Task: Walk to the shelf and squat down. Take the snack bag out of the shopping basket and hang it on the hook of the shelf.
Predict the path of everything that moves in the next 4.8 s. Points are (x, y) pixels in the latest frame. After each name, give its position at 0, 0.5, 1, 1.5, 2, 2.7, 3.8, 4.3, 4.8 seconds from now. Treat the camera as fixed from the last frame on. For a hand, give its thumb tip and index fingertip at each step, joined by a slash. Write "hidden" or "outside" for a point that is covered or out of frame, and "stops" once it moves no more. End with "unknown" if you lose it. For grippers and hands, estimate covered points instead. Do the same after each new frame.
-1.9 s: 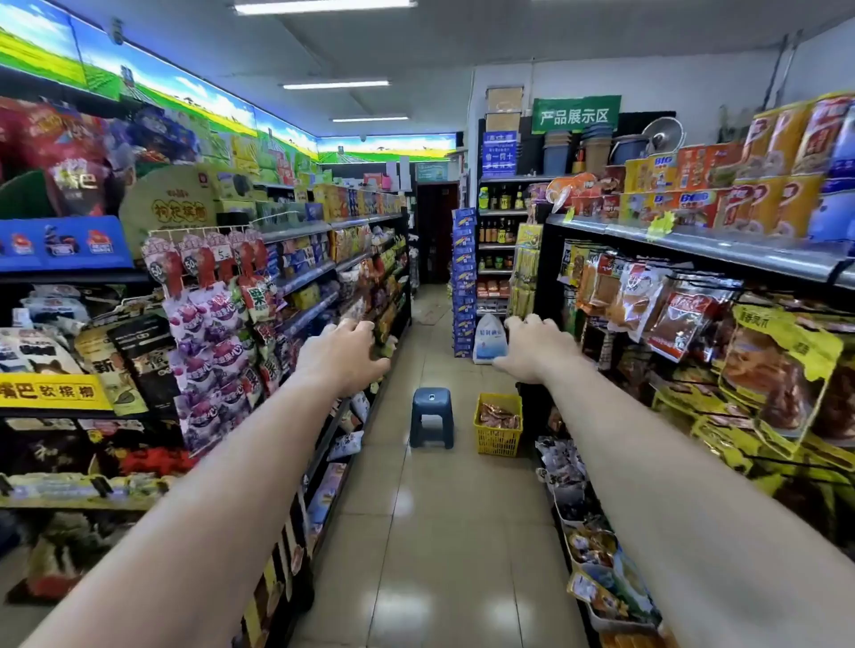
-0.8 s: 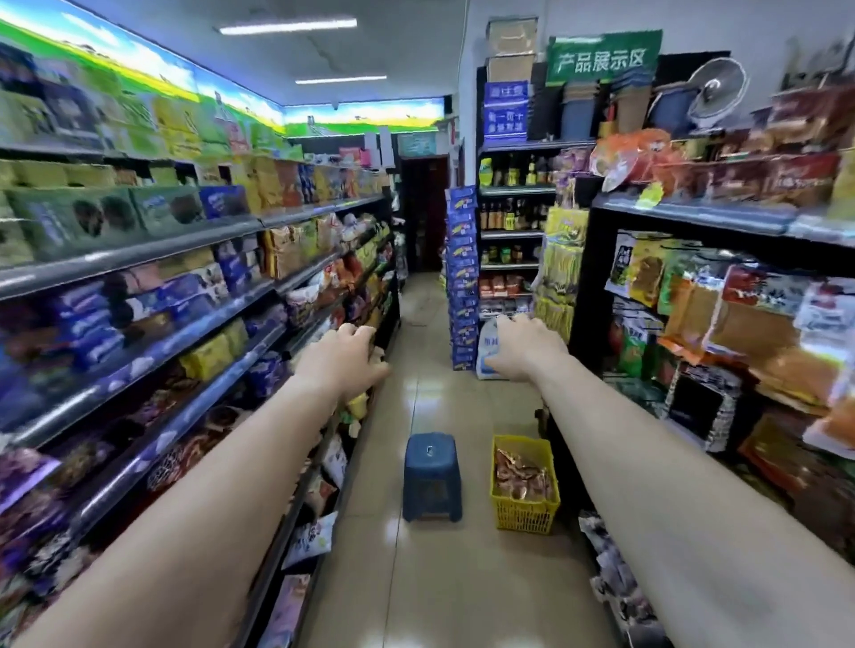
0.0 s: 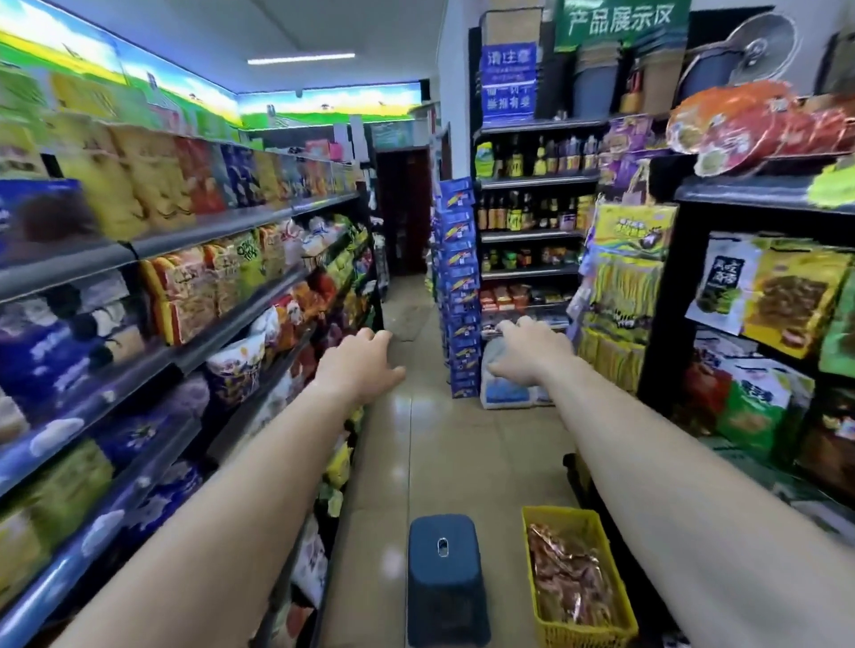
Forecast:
left hand: (405, 367)/(387, 333) (406, 291)/(396, 275) (402, 272)/(395, 263) (451, 254)/(445, 246) (508, 244)/(509, 235) (571, 272)/(590, 263) (612, 461)/(630, 455) (576, 497)/(590, 492) (571, 543)/(589, 537)
right hand: (491, 365)/(502, 337) (464, 291)/(474, 277) (436, 268)/(450, 256) (484, 255)/(493, 245) (532, 246)/(546, 237) (582, 285)/(612, 280) (628, 492)/(658, 497) (589, 525)/(614, 532) (577, 560)/(587, 569)

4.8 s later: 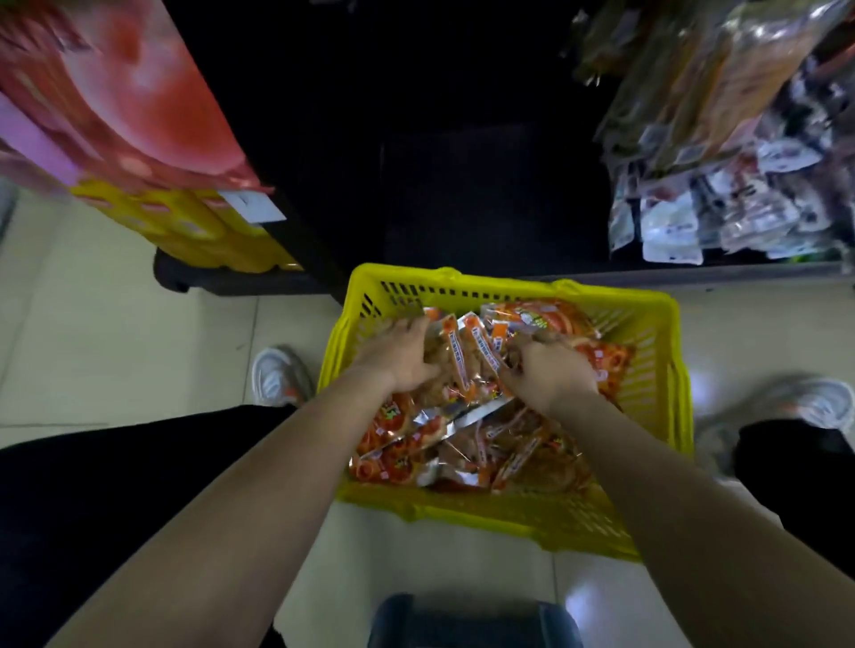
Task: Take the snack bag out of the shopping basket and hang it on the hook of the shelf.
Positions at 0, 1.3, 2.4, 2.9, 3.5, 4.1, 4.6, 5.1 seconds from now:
orange snack bags: hidden (483, 370) (456, 365) (526, 309) (525, 259) (524, 258) (499, 253) (513, 241)
left hand: (443, 368)/(425, 313) (476, 358)/(472, 323) (401, 324)/(399, 315) (354, 241)/(346, 279) (472, 166)/(481, 203) (484, 225)/(469, 197) (474, 219)/(485, 192) (445, 166)/(449, 148)
right hand: (497, 371)/(509, 352) (539, 369)/(549, 319) (538, 371)/(552, 336) (605, 272)/(594, 253) (532, 203)/(549, 203) (533, 205)/(557, 199) (526, 154)/(525, 164) (554, 130)/(574, 163)

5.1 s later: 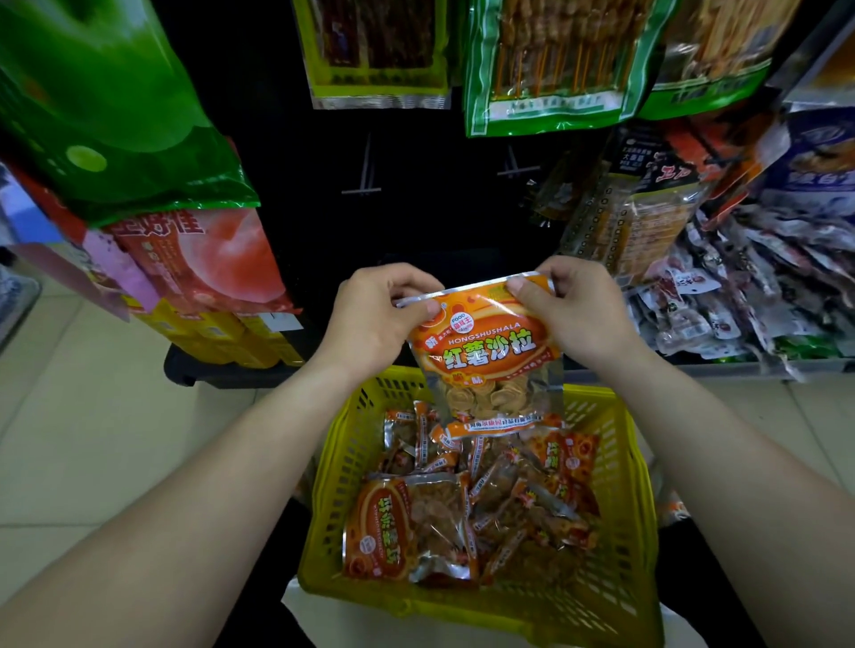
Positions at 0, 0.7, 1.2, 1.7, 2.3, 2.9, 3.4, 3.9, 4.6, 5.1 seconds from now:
orange snack bags: (486, 355) (474, 361) (450, 384) (443, 315) (410, 257) (414, 233) stops
orange snack bags: hidden hidden hidden hidden hidden hidden hidden (457, 438) (453, 410) (448, 436)
left hand: (436, 300)/(438, 289) (435, 297)/(437, 285) (439, 325)/(442, 306) (363, 385)/(357, 352) (420, 300)/(413, 270) (433, 282)/(417, 247) (420, 304)/(411, 272) (426, 451)/(415, 420) (415, 438)/(407, 437) (383, 470)/(391, 471)
right hand: (512, 278)/(528, 298) (515, 288)/(512, 293) (466, 332)/(470, 330) (457, 271)/(459, 267) (417, 226)/(414, 218) (464, 272)/(471, 242) (476, 319)/(481, 296) (503, 430)/(503, 404) (520, 426)/(520, 421) (473, 433)/(467, 427)

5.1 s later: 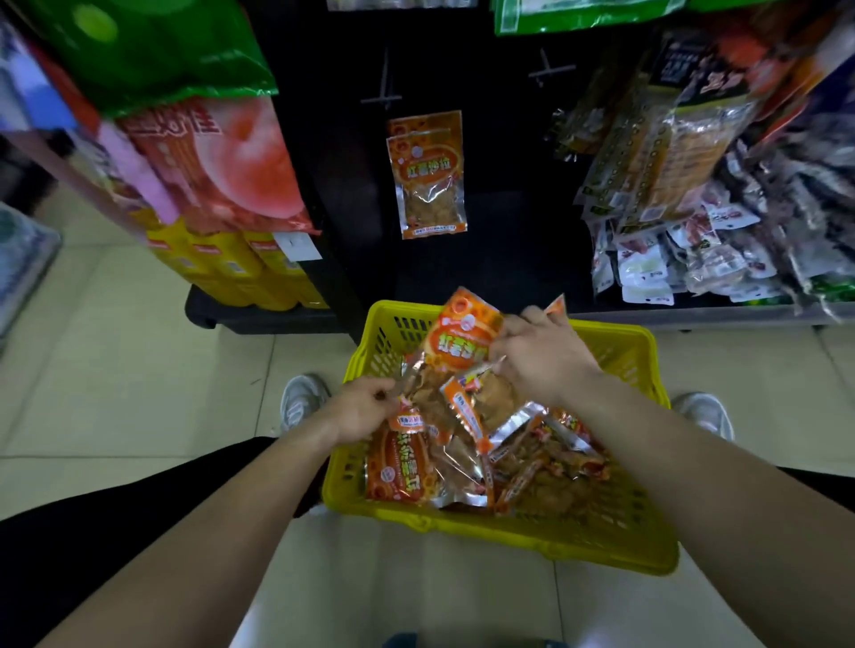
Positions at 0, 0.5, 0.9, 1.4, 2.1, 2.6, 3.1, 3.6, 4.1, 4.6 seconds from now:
orange snack bags: (468, 367) (463, 407) (463, 405) (460, 427) (489, 328) (509, 296) (522, 259) (507, 262) (501, 254) (495, 250)
left hand: (402, 399)/(410, 401) (446, 403)/(436, 396) (420, 410)/(418, 410) (428, 420)/(421, 405) (440, 284)/(434, 291) (448, 201)/(446, 234) (471, 178)/(472, 173) (454, 173)/(452, 194) (447, 175)/(447, 195) (459, 188)/(457, 211)
right hand: (493, 362)/(486, 358) (455, 395)/(448, 379) (491, 384)/(512, 350) (480, 379)/(481, 370) (526, 262)/(530, 270) (575, 214)/(571, 197) (576, 169)/(570, 174) (558, 190)/(570, 173) (555, 185)/(567, 184) (543, 218)/(544, 220)

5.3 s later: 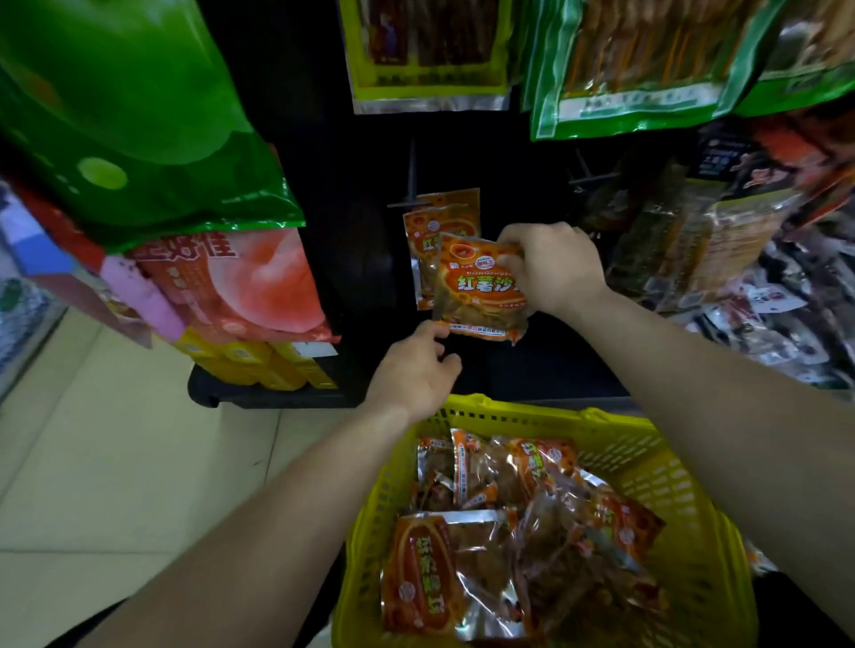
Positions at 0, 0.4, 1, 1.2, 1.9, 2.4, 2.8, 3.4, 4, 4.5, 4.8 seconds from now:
orange snack bags: (481, 289) (447, 279) (443, 259) (445, 275) (443, 282) stops
orange snack bags: (453, 575) (453, 575) (453, 575) (453, 575) (453, 575) (456, 569) (457, 537) (418, 490) (493, 492) (488, 508) (495, 508)
left hand: (456, 350)/(446, 326) (462, 331)/(459, 301) (462, 316)/(458, 277) (467, 322)/(465, 288) (471, 464)/(458, 420) (483, 541)/(471, 491) (463, 507)/(448, 496) (436, 456)/(420, 441) (454, 468)/(443, 440) (475, 508)/(449, 454) (479, 511)/(446, 449)
right hand: (496, 253)/(495, 244) (455, 249)/(454, 234) (508, 306)/(513, 274) (519, 328)/(522, 298) (561, 457)/(567, 420) (548, 513)/(549, 498) (571, 508)/(584, 523) (619, 433)/(625, 451) (557, 476)/(571, 431) (527, 527)/(556, 462) (508, 492)/(564, 461)

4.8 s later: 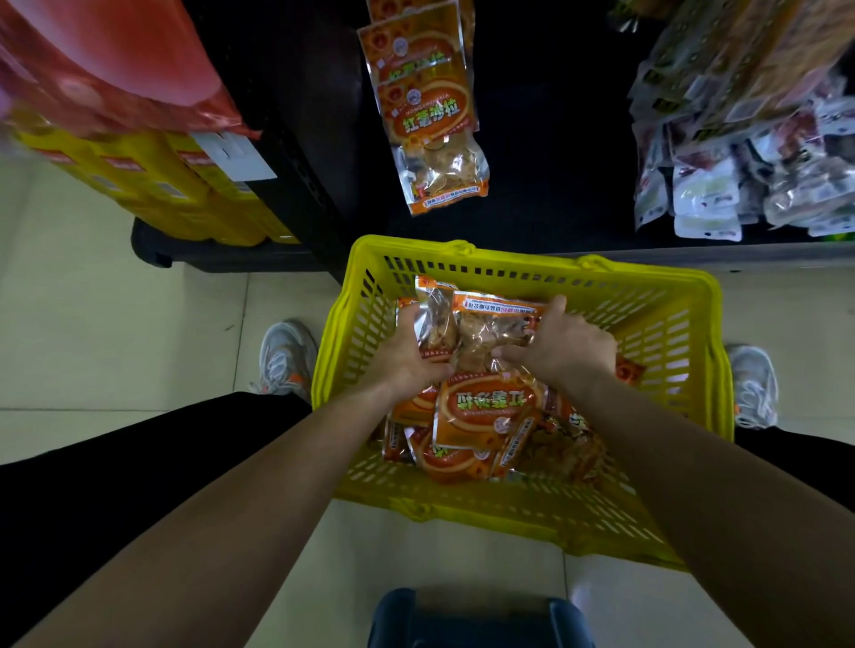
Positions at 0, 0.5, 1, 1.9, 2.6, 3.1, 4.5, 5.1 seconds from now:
orange snack bags: (478, 371) (460, 374) (452, 402) (465, 330) (521, 295) (508, 270) (501, 262) (517, 221)
left hand: (457, 369)/(425, 308) (451, 356)/(443, 291) (462, 375)/(459, 356) (476, 295)/(450, 283) (488, 225)/(498, 176) (478, 150)/(503, 87) (482, 177)/(505, 104) (420, 184)/(400, 123)
right hand: (490, 351)/(555, 319) (485, 353)/(507, 274) (490, 355)/(493, 347) (490, 309)/(502, 315) (612, 154)/(635, 211) (624, 117)/(586, 139) (581, 172)/(570, 123) (575, 78)/(576, 70)

